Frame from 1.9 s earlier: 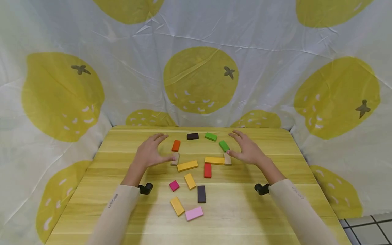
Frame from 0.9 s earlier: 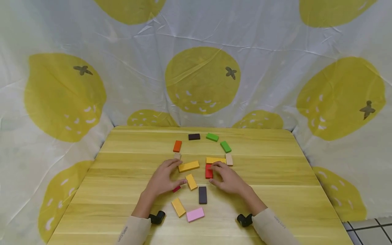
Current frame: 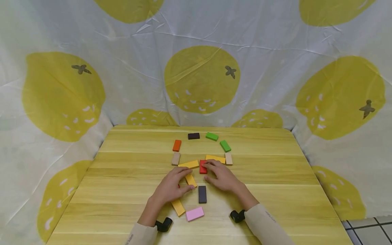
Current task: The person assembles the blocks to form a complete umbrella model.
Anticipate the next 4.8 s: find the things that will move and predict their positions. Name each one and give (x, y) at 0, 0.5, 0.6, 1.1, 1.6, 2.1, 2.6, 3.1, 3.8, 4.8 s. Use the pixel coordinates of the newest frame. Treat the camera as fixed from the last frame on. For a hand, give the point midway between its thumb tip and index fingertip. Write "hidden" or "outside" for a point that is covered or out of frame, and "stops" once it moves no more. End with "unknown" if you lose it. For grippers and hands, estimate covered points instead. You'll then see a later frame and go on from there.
short yellow block: (191, 181) (191, 181) (191, 181) (193, 182) (197, 183) (202, 181) stops
left hand: (189, 180) (186, 179) (186, 179) (187, 182) (192, 182) (198, 180) (198, 178) (199, 175) stops
right hand: (199, 172) (199, 169) (199, 169) (199, 167) (199, 166) (199, 167) (199, 166) (199, 166) (201, 166) (206, 182)

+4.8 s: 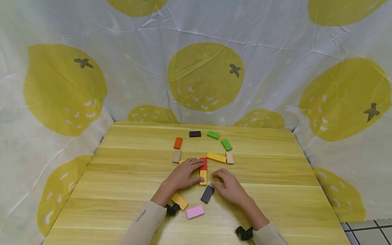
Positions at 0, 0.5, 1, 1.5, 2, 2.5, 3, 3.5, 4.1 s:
right hand: (207, 181) (204, 193) (200, 189) (201, 184) stops

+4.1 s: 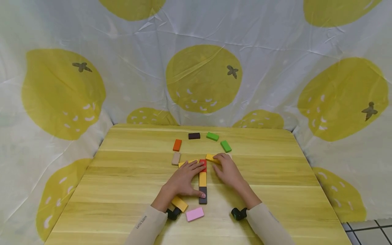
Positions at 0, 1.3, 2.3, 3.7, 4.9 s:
right hand: (209, 162) (204, 159) (202, 161) (201, 173) (201, 174)

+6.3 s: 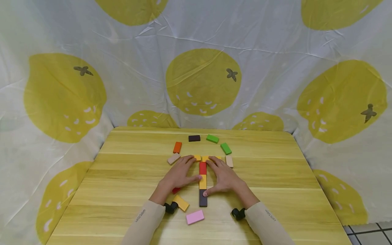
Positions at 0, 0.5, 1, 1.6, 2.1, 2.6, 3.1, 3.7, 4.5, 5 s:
right hand: (201, 176) (201, 176) (201, 176) (205, 171) (206, 171) (206, 171) (216, 162) (223, 161) (221, 157) (220, 157)

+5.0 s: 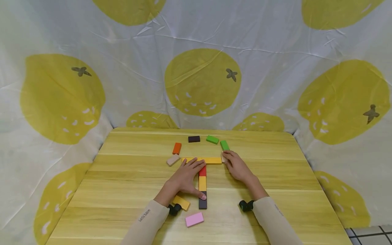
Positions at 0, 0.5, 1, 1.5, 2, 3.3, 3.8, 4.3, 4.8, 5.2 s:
right hand: (220, 158) (220, 158) (219, 158) (221, 153) (220, 148) (216, 145) (214, 151) (213, 153) unknown

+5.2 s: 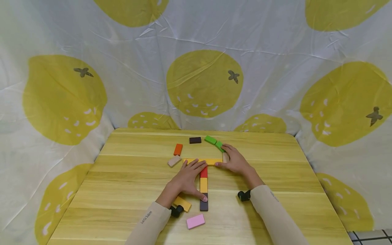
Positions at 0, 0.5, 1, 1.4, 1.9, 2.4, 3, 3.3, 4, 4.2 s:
right hand: (215, 155) (210, 148) (205, 146) (207, 146) (207, 147) (207, 147) (207, 147) (208, 147) (209, 148) (213, 150)

